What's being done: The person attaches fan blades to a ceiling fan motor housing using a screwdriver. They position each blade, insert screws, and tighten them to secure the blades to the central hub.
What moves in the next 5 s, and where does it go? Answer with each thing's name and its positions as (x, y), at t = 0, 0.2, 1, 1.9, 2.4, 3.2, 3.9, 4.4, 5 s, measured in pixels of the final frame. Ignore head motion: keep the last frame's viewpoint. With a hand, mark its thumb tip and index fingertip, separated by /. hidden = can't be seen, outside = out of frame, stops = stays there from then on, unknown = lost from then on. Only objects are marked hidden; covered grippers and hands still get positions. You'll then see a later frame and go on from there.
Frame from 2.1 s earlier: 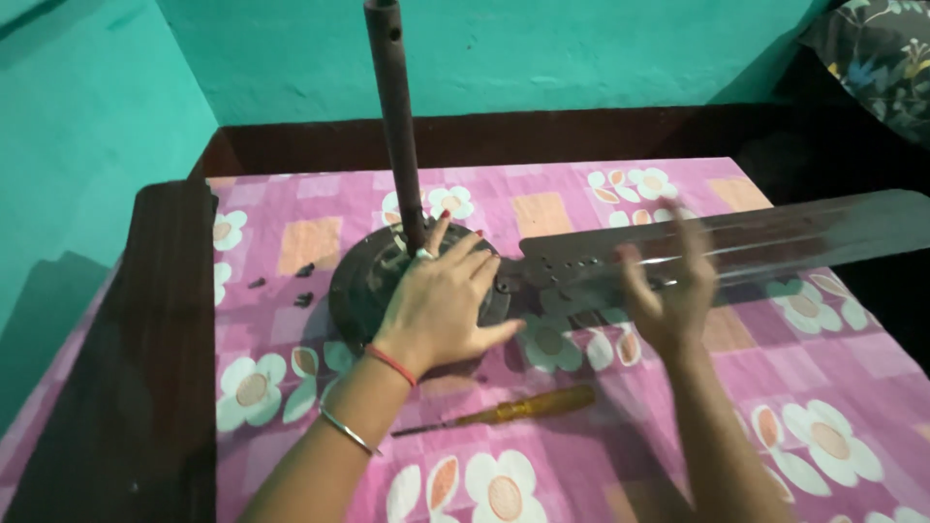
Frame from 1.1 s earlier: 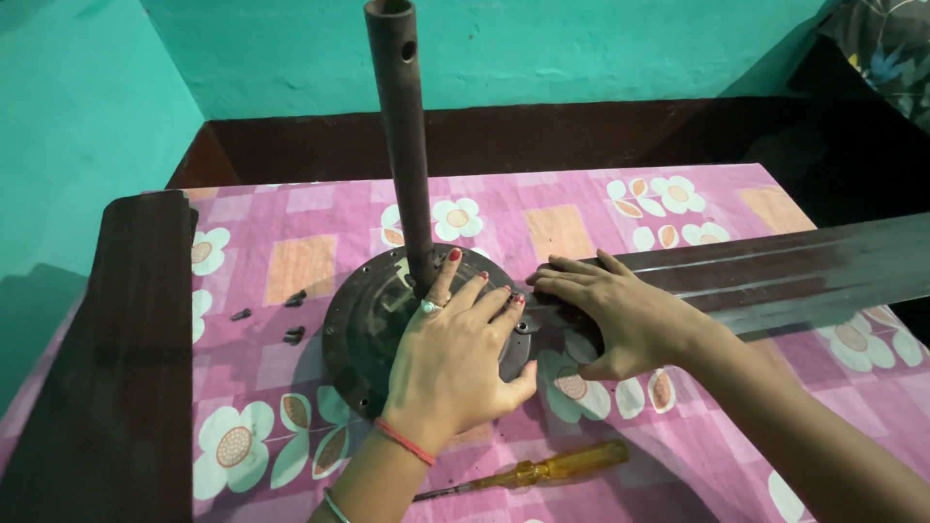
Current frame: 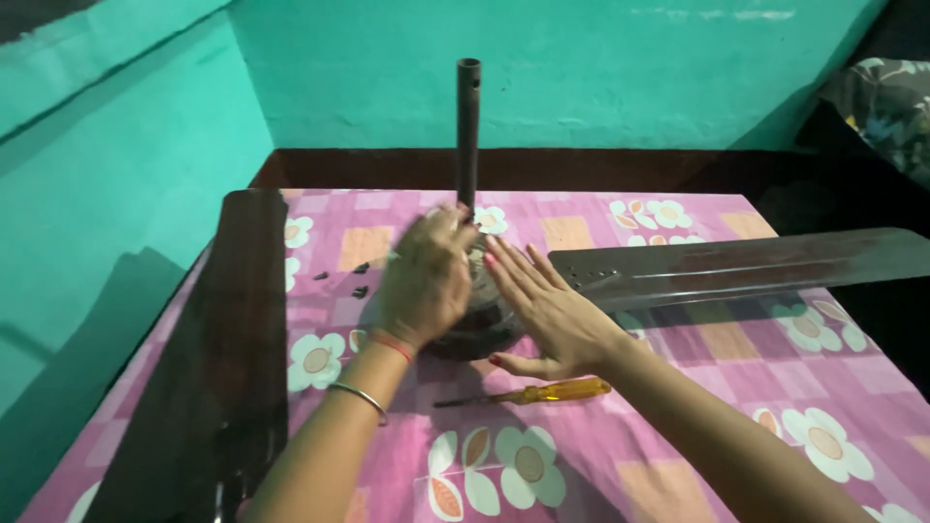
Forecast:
small black screw: (321, 276) (321, 276) (321, 276) hidden hidden hidden (536, 276) stops
small black screw: (360, 291) hidden hidden hidden hidden hidden (574, 289) stops
left hand: (466, 260)/(473, 222) (367, 233)/(339, 186) (312, 298)/(275, 269) (317, 292)/(280, 271) (329, 265)/(300, 246) (536, 249)/(550, 215) (527, 268)/(518, 247) (527, 267)/(518, 248) (526, 266)/(515, 268)
right hand: (492, 358)/(490, 256) (415, 351)/(405, 251) (345, 278)/(327, 259) (329, 278)/(317, 272) (376, 303)/(352, 294) (566, 301)/(553, 286) (549, 289)/(536, 269) stops

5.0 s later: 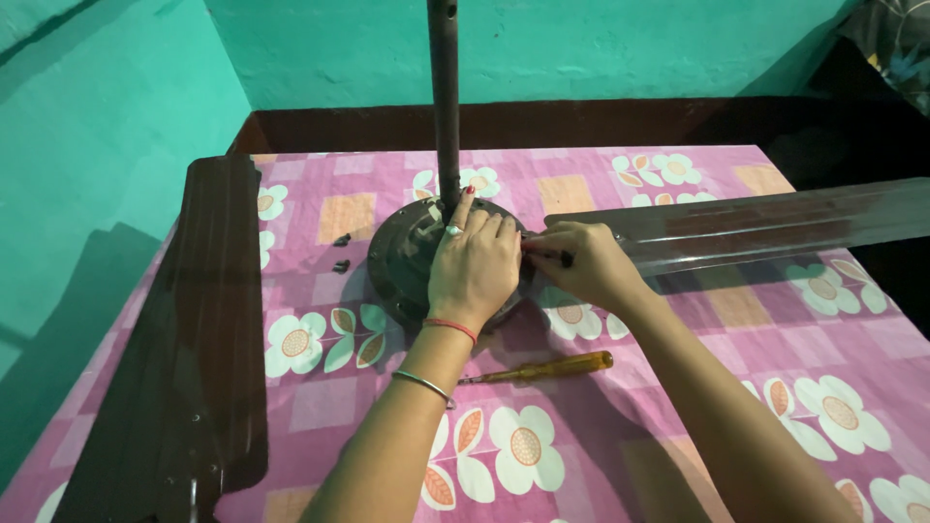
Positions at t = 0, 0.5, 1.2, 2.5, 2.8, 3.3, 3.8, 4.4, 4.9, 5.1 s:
yellow-handled screwdriver: (536, 372) (536, 372) (536, 372) (556, 290) (497, 196) (492, 220) (486, 196) (492, 194) (499, 200) (506, 182)
small black screw: (565, 259) (567, 257) (568, 259) (612, 276) (593, 276) (569, 271) (530, 255) stops
left hand: (518, 232)/(506, 234) (521, 234)/(507, 237) (520, 235)/(507, 240) (550, 315)/(534, 302) (508, 199)/(455, 83) (511, 229)/(491, 125) (503, 200)/(474, 93) (507, 200)/(480, 98) (515, 203)/(491, 99) (523, 188)/(503, 76)
right hand: (537, 260)/(524, 239) (536, 261)/(524, 241) (537, 261)/(528, 237) (607, 284)/(610, 258) (590, 286)/(591, 264) (547, 267)/(548, 242) (530, 267)/(530, 247) stops

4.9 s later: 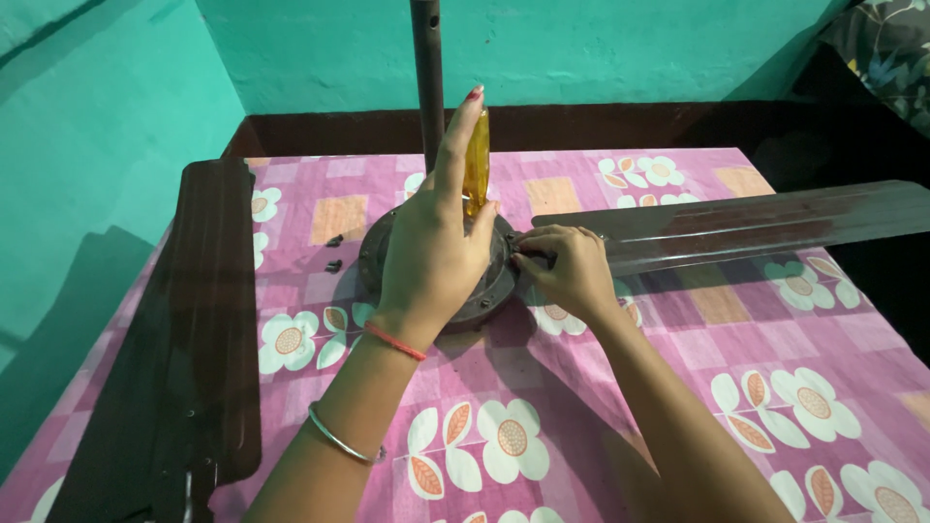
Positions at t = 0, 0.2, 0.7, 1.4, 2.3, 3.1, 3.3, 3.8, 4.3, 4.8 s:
yellow-handled screwdriver: (477, 196) (483, 179) (513, 145) (519, 155) (519, 159) (522, 150) (518, 146) (526, 144) (529, 148) (532, 141)
left hand: (496, 201)/(468, 100) (504, 186)/(478, 78) (534, 151)/(508, 47) (537, 164)/(522, 60) (534, 166)/(516, 66) (543, 140)/(523, 59) (543, 135)/(528, 54) (552, 139)/(542, 55) (555, 135)/(547, 56) (560, 128)/(557, 50)

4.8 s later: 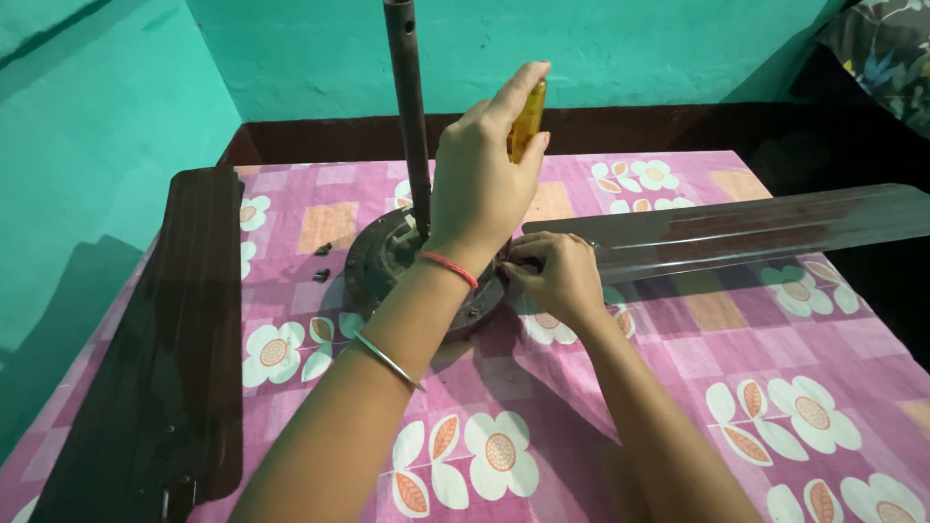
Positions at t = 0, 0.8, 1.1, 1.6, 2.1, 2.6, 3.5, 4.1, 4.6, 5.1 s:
left hand: (548, 135)/(543, 56) (543, 145)/(536, 60) (543, 143)/(534, 58) (548, 145)/(541, 57) (543, 144)/(539, 50) (547, 150)/(546, 58) (539, 144)/(528, 53) (541, 141)/(535, 54) (539, 145)/(527, 58) (535, 144)/(523, 53)

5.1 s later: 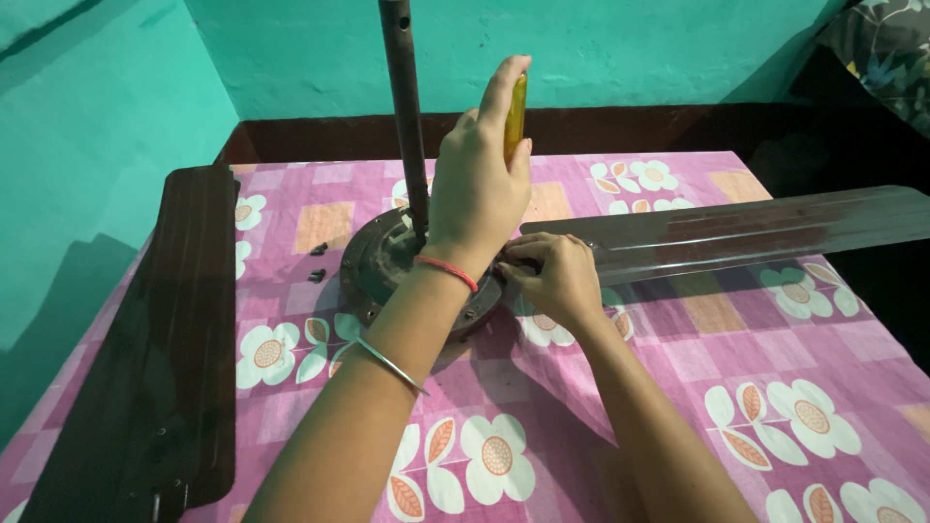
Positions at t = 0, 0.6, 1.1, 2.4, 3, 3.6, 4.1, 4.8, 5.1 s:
yellow-handled screwdriver: (511, 148) (521, 147) (523, 148) (514, 154) (511, 169) (522, 163) (504, 167) stops
left hand: (532, 144)/(521, 52) (536, 148)/(533, 52) (534, 153)/(538, 60) (531, 151)/(522, 54) (468, 175)/(403, 121) (445, 243)/(430, 215) stops
right hand: (503, 267)/(507, 252) (504, 267)/(508, 252) (502, 267)/(508, 252) (515, 244)/(516, 220) (520, 117)/(518, 63) (524, 122)/(526, 58) (503, 128)/(495, 64) (503, 135)/(500, 62) (505, 138)/(506, 65)

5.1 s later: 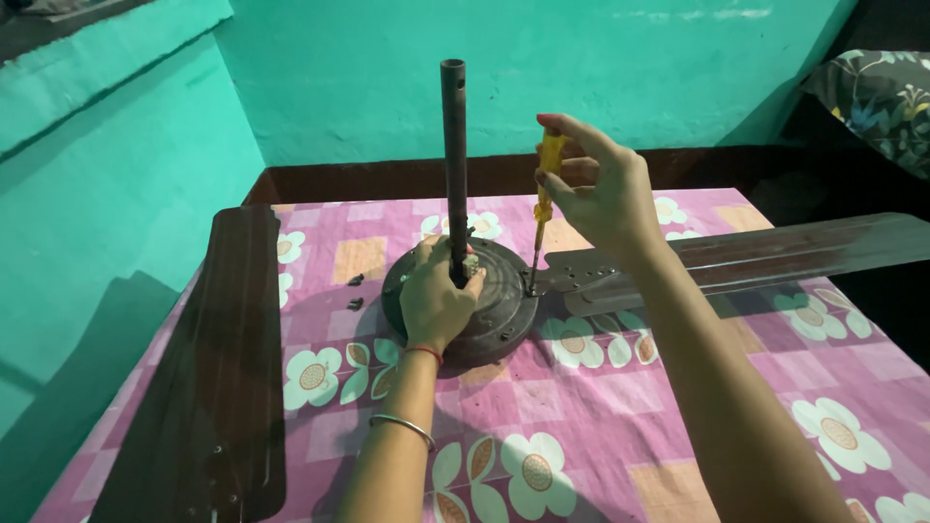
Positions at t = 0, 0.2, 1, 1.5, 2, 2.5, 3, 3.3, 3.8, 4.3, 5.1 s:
right hand: (543, 178)/(545, 116) (546, 183)/(545, 122) (549, 181)/(548, 119) (548, 185)/(547, 118) (548, 184)/(550, 120) (547, 185)/(548, 124) (541, 191)/(544, 123) (551, 191)/(556, 115) (541, 197)/(548, 123) (546, 186)/(554, 117) (550, 184)/(559, 119)

